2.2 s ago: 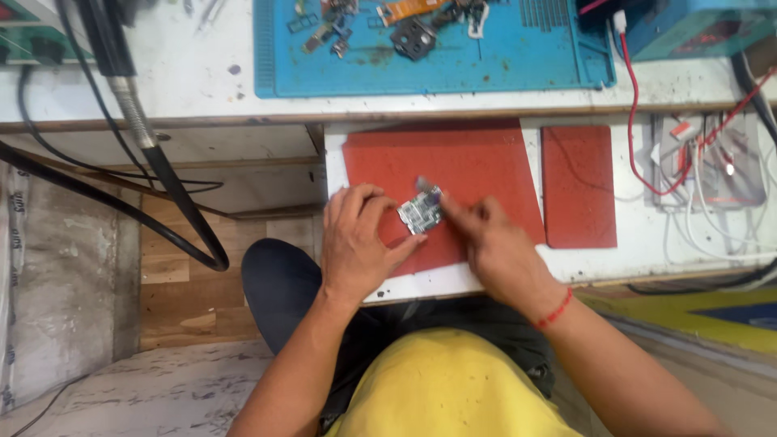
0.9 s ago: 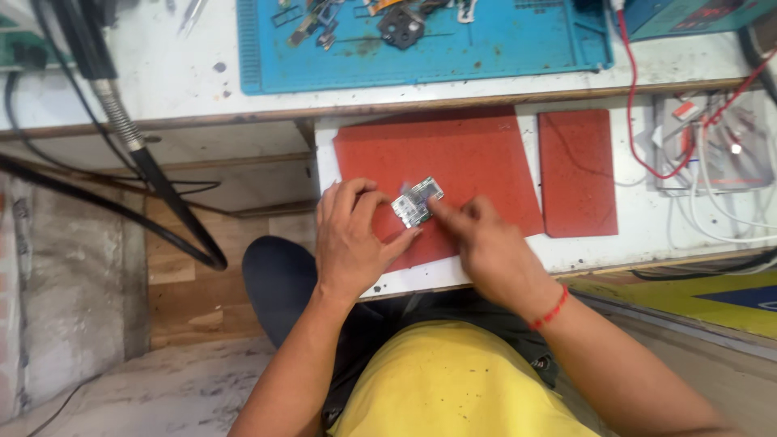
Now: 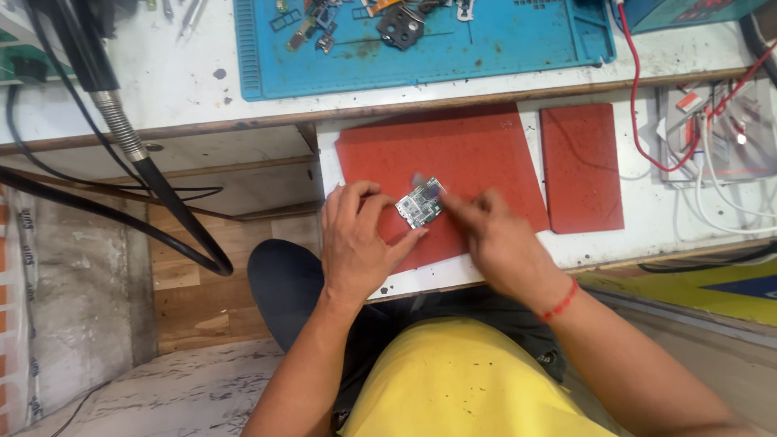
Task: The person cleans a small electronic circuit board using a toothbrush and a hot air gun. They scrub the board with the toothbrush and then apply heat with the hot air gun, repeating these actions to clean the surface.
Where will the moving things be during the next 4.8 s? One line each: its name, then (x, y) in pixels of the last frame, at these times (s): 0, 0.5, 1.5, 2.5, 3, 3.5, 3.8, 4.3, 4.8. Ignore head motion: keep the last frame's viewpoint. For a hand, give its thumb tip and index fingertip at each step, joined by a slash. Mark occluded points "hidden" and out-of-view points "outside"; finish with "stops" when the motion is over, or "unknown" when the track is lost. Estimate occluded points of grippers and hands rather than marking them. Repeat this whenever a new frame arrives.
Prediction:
purple and teal toothbrush: (439, 198) (438, 190) (411, 211) (436, 207) (442, 207) (431, 223) (430, 224) (443, 207) (445, 196)
right hand: (475, 232)/(443, 196) (473, 231)/(443, 190) (461, 247)/(416, 205) (481, 250)/(448, 206) (487, 242)/(450, 200) (475, 249)/(432, 214) (467, 247)/(432, 217) (479, 238)/(448, 202) (471, 230)/(447, 196)

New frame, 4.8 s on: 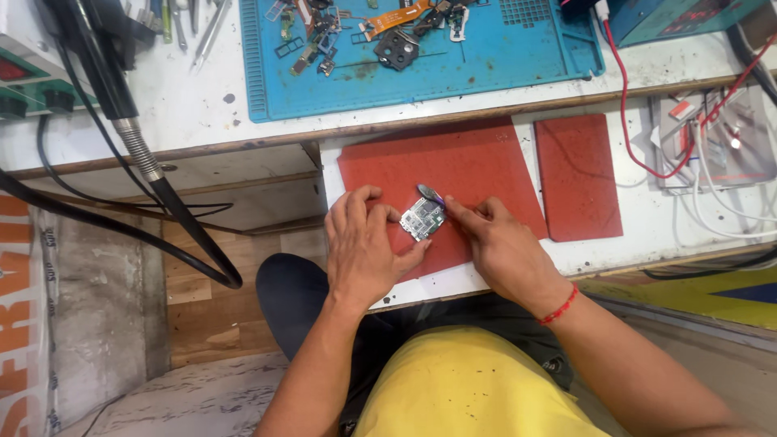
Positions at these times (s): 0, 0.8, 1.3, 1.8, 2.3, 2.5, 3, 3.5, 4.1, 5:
purple and teal toothbrush: (444, 204) (436, 226) (448, 213) (440, 225) (426, 227) (429, 221) (453, 207) (450, 204) (446, 211) (447, 211)
right hand: (470, 236)/(447, 204) (472, 252)/(439, 218) (480, 246)/(453, 211) (488, 262)/(450, 222) (474, 263)/(429, 223) (475, 261)/(433, 217) (483, 246)/(458, 206) (488, 243)/(455, 199) (485, 245)/(449, 205) (483, 245)/(452, 210)

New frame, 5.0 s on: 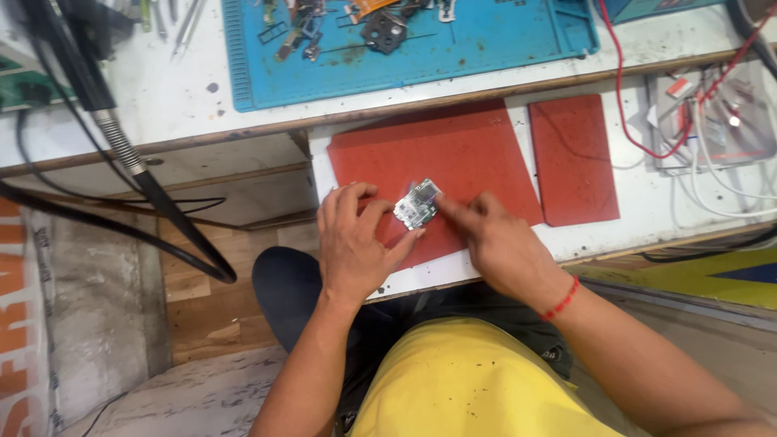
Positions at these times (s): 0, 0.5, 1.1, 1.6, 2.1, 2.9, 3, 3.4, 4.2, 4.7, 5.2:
purple and teal toothbrush: (437, 202) (439, 200) (421, 218) (426, 229) (433, 215) (438, 212) (431, 224) (444, 224) (447, 201) (449, 193) (443, 195)
right hand: (474, 235)/(442, 200) (483, 239)/(444, 196) (463, 249)/(420, 211) (472, 255)/(425, 221) (476, 248)/(436, 212) (484, 247)/(445, 212) (483, 247)/(446, 211) (480, 247)/(448, 212) (486, 237)/(453, 200) (480, 228)/(452, 193) (479, 230)/(446, 194)

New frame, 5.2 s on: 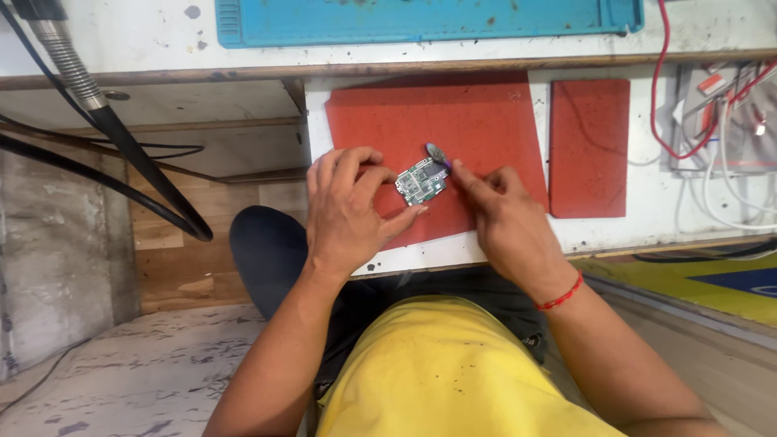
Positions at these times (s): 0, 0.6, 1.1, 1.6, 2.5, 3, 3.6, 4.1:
purple and teal toothbrush: (450, 168) (430, 192) (442, 186) (451, 172) (436, 185) (442, 174) (453, 177) (401, 225)
left hand: (420, 212)/(394, 184) (417, 209)/(390, 181) (416, 213)/(387, 182) (415, 211)/(388, 182) (418, 210)/(388, 173) (418, 212)/(391, 179) (409, 205)/(386, 180) (401, 202)/(416, 194)
right hand: (483, 210)/(454, 167) (468, 222)/(434, 186) (483, 225)/(448, 181) (484, 212)/(454, 174) (474, 218)/(442, 182) (482, 215)/(450, 179) (479, 215)/(459, 179) (416, 258)/(414, 243)

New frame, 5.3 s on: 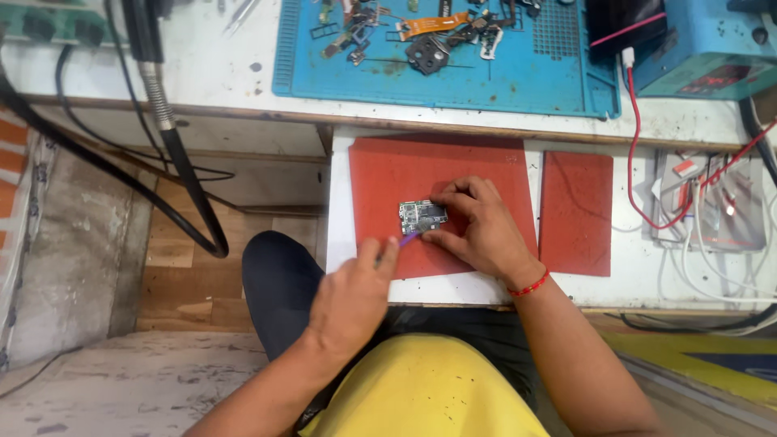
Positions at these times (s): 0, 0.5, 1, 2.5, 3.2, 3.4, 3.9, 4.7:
purple and teal toothbrush: (396, 246) (387, 249) (385, 225) (382, 236) (390, 237) (379, 232) (372, 223) (389, 236)
left hand: (375, 255)/(388, 222) (370, 260)/(381, 243) (379, 245)/(386, 232) (368, 245)/(376, 232) (376, 243)/(384, 229) (365, 242)/(376, 227) (367, 243)/(376, 229) (377, 246)/(385, 233)

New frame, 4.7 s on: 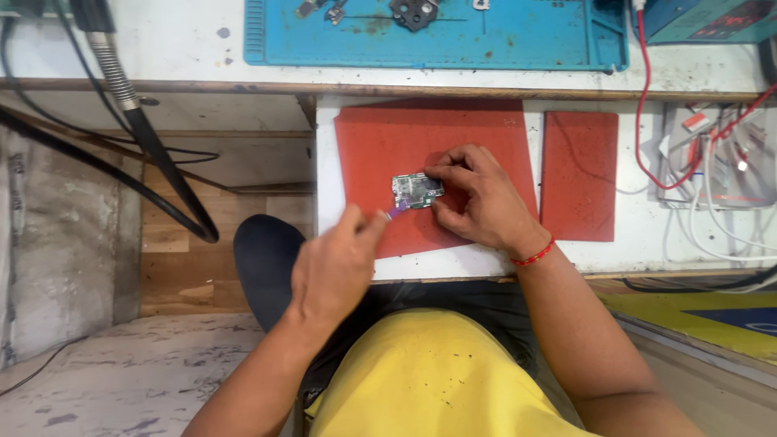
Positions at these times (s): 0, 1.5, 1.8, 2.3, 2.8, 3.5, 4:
purple and teal toothbrush: (387, 216) (379, 219) (373, 207) (400, 138) (448, 37) (433, 33) (433, 33)
black hot air gun with hose: (92, 13) (92, 13) (92, 13) (92, 13) (92, 13) outside (380, 183)
left hand: (375, 227)/(383, 213) (363, 230)/(374, 212) (364, 229)/(374, 210) (396, 148)/(399, 139) (429, 44)/(446, 38) outside (368, 212)/(366, 179)
right hand: (439, 208)/(428, 172) (438, 209)/(429, 173) (438, 206)/(429, 173) (437, 209)/(430, 173) (439, 204)/(431, 169) (441, 203)/(433, 162) (436, 186)/(450, 137)

